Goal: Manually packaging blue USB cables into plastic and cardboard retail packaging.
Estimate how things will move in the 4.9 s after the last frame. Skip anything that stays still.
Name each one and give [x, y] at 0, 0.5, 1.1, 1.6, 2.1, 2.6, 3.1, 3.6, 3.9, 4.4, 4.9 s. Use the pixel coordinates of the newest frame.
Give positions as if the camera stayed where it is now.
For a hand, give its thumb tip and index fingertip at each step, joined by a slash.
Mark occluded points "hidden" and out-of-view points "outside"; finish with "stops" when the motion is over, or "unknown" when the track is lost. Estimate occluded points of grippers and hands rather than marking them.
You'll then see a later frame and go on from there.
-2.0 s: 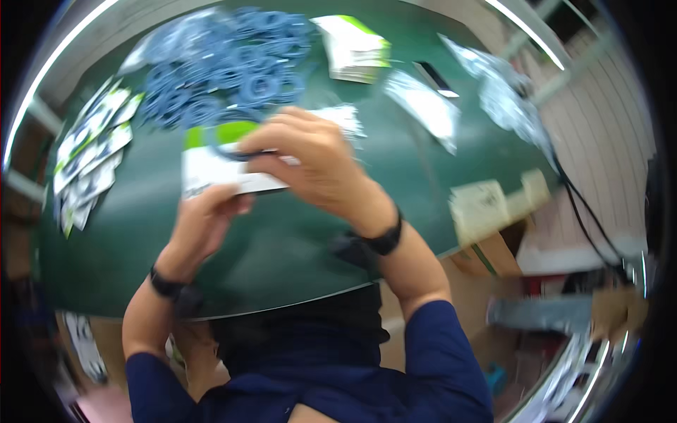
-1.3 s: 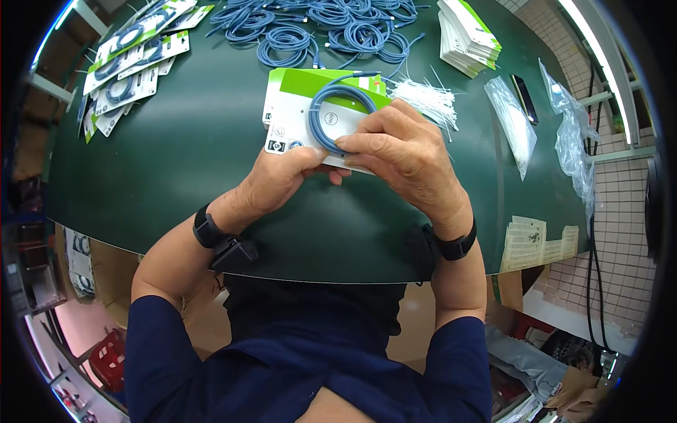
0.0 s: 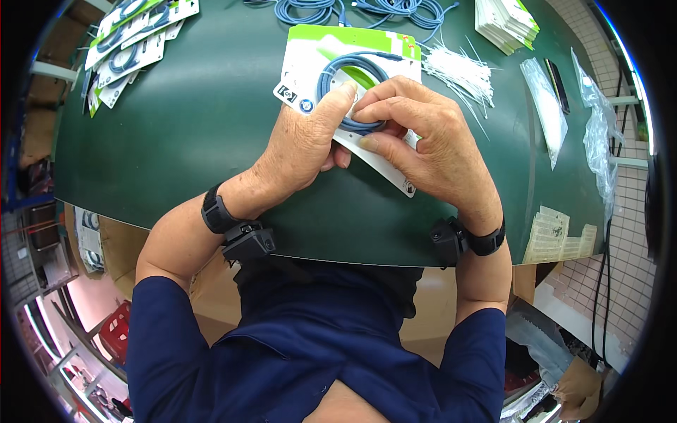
green and white packaging card: [351, 118] [357, 116] [345, 96] [342, 88] [347, 85] [377, 181] [392, 236] [393, 239] [392, 240] [388, 244] [391, 214]
coiled blue USB cable: [353, 94] [354, 97] [337, 84] [330, 77] [330, 82] [386, 212] hidden hidden hidden hidden [455, 269]
white zip tie: hidden hidden hidden hidden hidden [472, 107] [472, 179] [440, 186] [432, 183] [416, 193] hidden
left hand: [350, 86]/[358, 99] [351, 87]/[358, 100] [331, 81]/[338, 73] [322, 75]/[328, 68] [323, 78]/[328, 69] [367, 178]/[381, 157] [368, 220]/[405, 215] [367, 226]/[405, 220] [367, 228]/[405, 220] [375, 225]/[409, 215] [386, 199]/[408, 176]
right hand: [368, 141]/[361, 118] [369, 144]/[364, 121] [436, 84]/[442, 74] [448, 92]/[453, 92] [454, 92]/[459, 85] [462, 107]/[469, 99] [495, 194]/[510, 170] [464, 192]/[480, 167] [450, 186]/[465, 161] [411, 202]/[418, 187] [433, 132]/[440, 110]

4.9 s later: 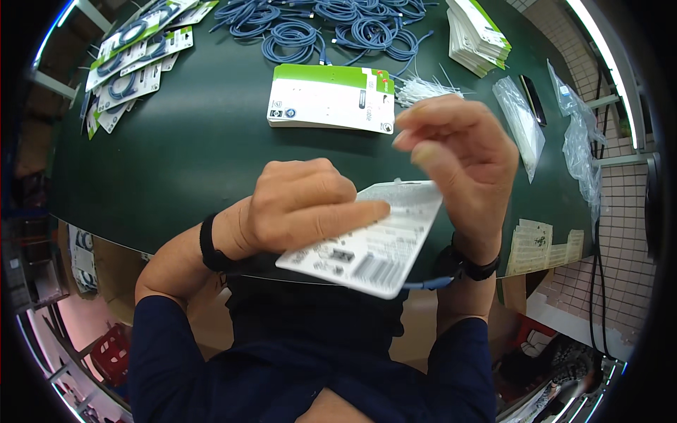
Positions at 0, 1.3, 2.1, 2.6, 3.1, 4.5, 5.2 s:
green and white packaging card: [365, 238] [340, 95] [344, 91] [346, 94] [357, 93] [352, 79] [362, 90]
coiled blue USB cable: [425, 283] [335, 88] [344, 96] [347, 96] [360, 96] [346, 86] [359, 99]
white zip tie: hidden [340, 152] [337, 169] [349, 155] [349, 153] [356, 173] [361, 143]
left hand: [361, 225]/[378, 204] [328, 93]/[327, 85] [333, 97]/[332, 82] [329, 102]/[334, 91] [343, 104]/[344, 94] [327, 86]/[333, 81] [341, 106]/[343, 94]
right hand: [397, 165]/[402, 145] [358, 143]/[356, 135] [340, 151]/[341, 149] [348, 143]/[348, 140] [350, 144]/[352, 140] [329, 158]/[348, 155] [345, 148]/[365, 146]

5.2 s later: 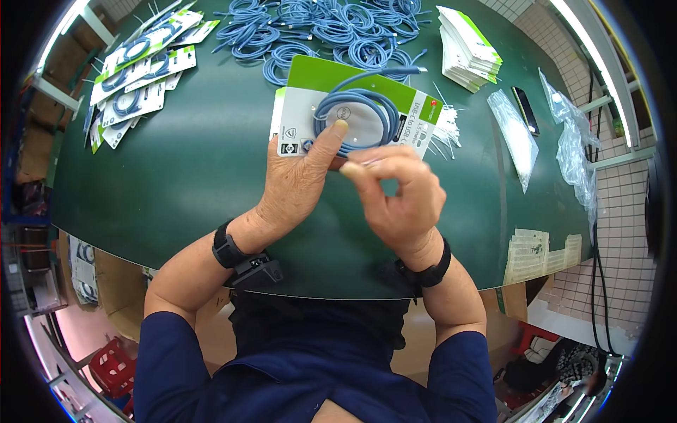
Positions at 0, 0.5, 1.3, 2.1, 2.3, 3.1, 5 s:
green and white packaging card: [358, 112] [359, 125] [355, 111] [348, 113] [367, 121] [285, 82] [327, 153]
coiled blue USB cable: [355, 121] [357, 129] [359, 127] [355, 127] [369, 132] [260, 78] [305, 160]
white zip tie: [358, 163] [374, 120] [361, 172] [354, 175] hidden hidden hidden
left hand: [339, 128]/[340, 116] [346, 132]/[350, 119] [343, 129]/[345, 114] [342, 134]/[345, 122] [351, 149]/[356, 133] [265, 117]/[269, 93] [287, 157]/[302, 148]
right hand: [343, 168]/[361, 166] [371, 138]/[367, 123] [376, 176]/[365, 169] [367, 170]/[362, 166] [372, 163]/[369, 162] [311, 155]/[322, 147] [359, 145]/[342, 149]

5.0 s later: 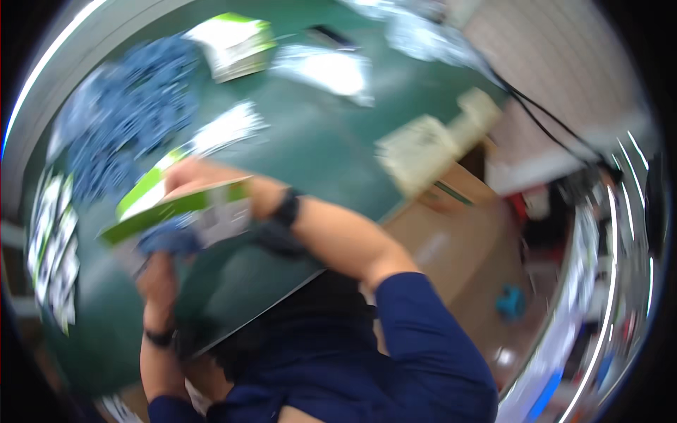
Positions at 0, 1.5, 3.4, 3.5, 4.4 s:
green and white packaging card: [180, 220] [167, 195] [190, 226] stops
coiled blue USB cable: [169, 238] [149, 197] [185, 228] stops
white zip tie: hidden [165, 217] [195, 239] stops
left hand: [156, 246]/[161, 231] [147, 208]/[150, 189] [174, 232]/[168, 213] [174, 231]/[168, 213] [178, 232]/[172, 222]
right hand: [160, 212]/[161, 221] [184, 149]/[180, 138] [192, 207]/[189, 195] [192, 207]/[189, 196] [195, 212]/[198, 204]

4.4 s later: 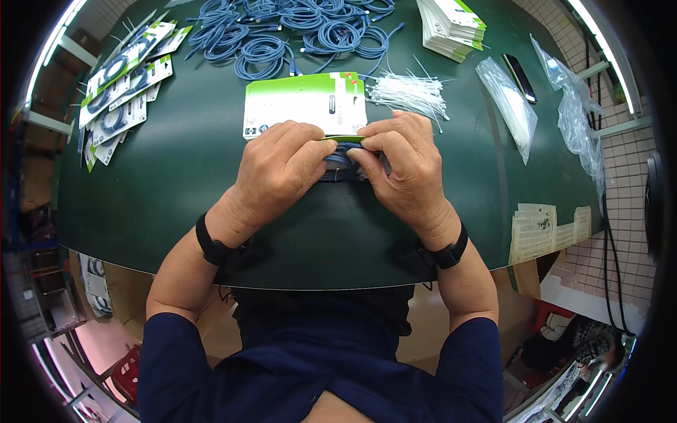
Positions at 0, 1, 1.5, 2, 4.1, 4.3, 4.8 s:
green and white packaging card: [344, 159] [355, 165] [356, 169] [354, 170] [372, 194] stops
coiled blue USB cable: [338, 161] [341, 170] [342, 174] [341, 175] [356, 197] stops
white zip tie: [337, 176] hidden hidden hidden [365, 166] [368, 164] hidden
white zip tie: hidden hidden hidden hidden [390, 139] [395, 143] [373, 143]
left hand: [320, 158]/[327, 146] [322, 164]/[325, 156] [325, 165]/[324, 159] [326, 165]/[324, 160] [334, 188]/[340, 181] [336, 187]/[342, 180] [336, 188]/[348, 177]
right hand: [356, 152]/[370, 149] [425, 101]/[428, 89] [403, 114]/[410, 114] [407, 109]/[414, 109] [388, 107]/[383, 117] [390, 109]/[386, 112] [380, 110]/[375, 114]

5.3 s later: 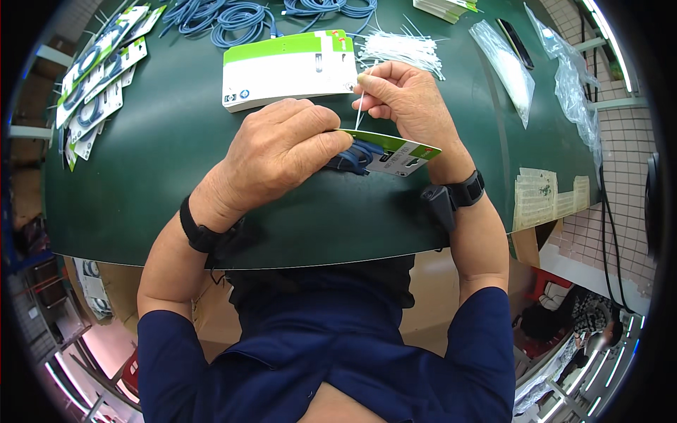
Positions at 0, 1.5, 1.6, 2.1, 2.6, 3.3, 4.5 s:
green and white packaging card: [372, 151] [369, 157] [371, 159] [364, 161] [320, 136] [320, 139] [329, 149]
coiled blue USB cable: [352, 157] [352, 164] [354, 165] [347, 170] [319, 139] [319, 138] [328, 147]
white zip tie: hidden hidden hidden hidden [333, 163] [334, 160] [347, 170]
white zip tie: [362, 102] [350, 165] [355, 163] [350, 130] [315, 79] [316, 83] [319, 87]
left hand: [327, 149]/[339, 139] [323, 163]/[334, 153] [326, 163]/[335, 154] [331, 159]/[331, 153] [309, 119]/[308, 100] [308, 118]/[311, 103] [312, 127]/[324, 108]
right hand: [361, 78]/[358, 81] [349, 126]/[350, 134] [351, 127]/[353, 136] [347, 122]/[342, 126] [341, 118]/[327, 72] [328, 118]/[325, 83] [319, 84]/[325, 80]

